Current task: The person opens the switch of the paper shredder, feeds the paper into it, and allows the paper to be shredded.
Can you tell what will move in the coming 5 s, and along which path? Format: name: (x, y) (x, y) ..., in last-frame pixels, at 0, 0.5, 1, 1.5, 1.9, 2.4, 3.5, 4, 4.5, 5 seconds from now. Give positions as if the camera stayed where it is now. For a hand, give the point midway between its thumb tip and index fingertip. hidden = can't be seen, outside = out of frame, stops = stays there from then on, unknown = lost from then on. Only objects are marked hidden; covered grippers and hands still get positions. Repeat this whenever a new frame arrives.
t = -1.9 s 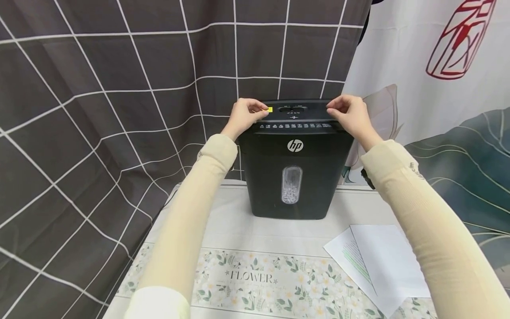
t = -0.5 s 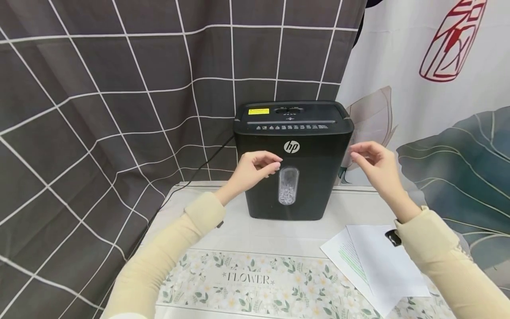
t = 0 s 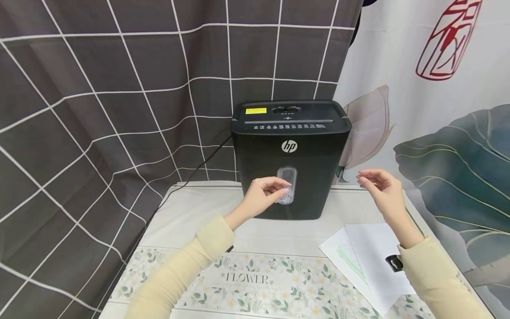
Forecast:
blank white paper sheet: (381, 257) (381, 257) (381, 257) (381, 257) (381, 257) (382, 258) (357, 257) (338, 260) (322, 250) (299, 230)
left hand: (292, 190) (315, 209) (333, 231) (345, 250) (348, 256) (344, 256) (319, 232) (318, 243) (301, 236) (280, 227)
right hand: (365, 177) (383, 194) (392, 214) (391, 233) (404, 249) (407, 259) (378, 248) (350, 242) (343, 236) (338, 230)

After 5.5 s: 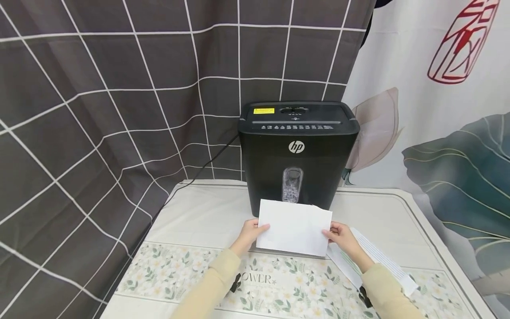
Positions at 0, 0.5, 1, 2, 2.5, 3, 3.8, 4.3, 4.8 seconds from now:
blank white paper sheet: (294, 228) (294, 223) (295, 206) (299, 148) (301, 100) (302, 94) (299, 102) (298, 104) (297, 111)
left hand: (272, 226) (269, 220) (268, 206) (267, 147) (266, 103) (270, 95) (268, 106) (267, 110) (267, 113)
right hand: (327, 231) (330, 226) (335, 207) (348, 149) (352, 104) (351, 98) (343, 109) (342, 113) (341, 115)

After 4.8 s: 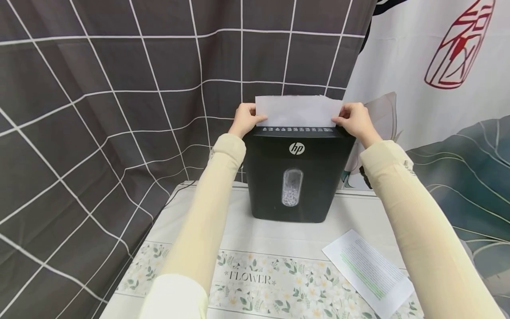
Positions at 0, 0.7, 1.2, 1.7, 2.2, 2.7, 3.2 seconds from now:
blank white paper sheet: (297, 113) (297, 120) (296, 125) hidden hidden hidden hidden
left hand: (268, 115) (273, 113) (275, 114) (276, 110) (278, 112) (287, 118) (295, 143)
right hand: (341, 118) (333, 113) (331, 114) (329, 114) (331, 113) (327, 118) (338, 130)

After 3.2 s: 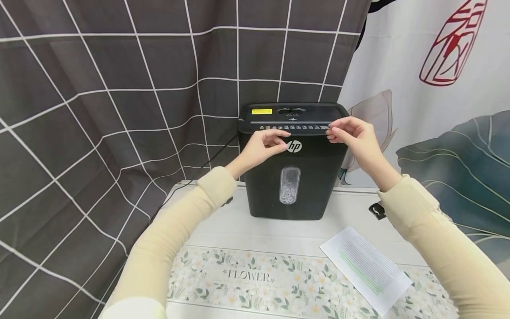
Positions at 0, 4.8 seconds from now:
printed paper sheet with green highlighting: (364, 269) (346, 246)
left hand: (292, 141) (313, 242)
right hand: (335, 128) (378, 254)

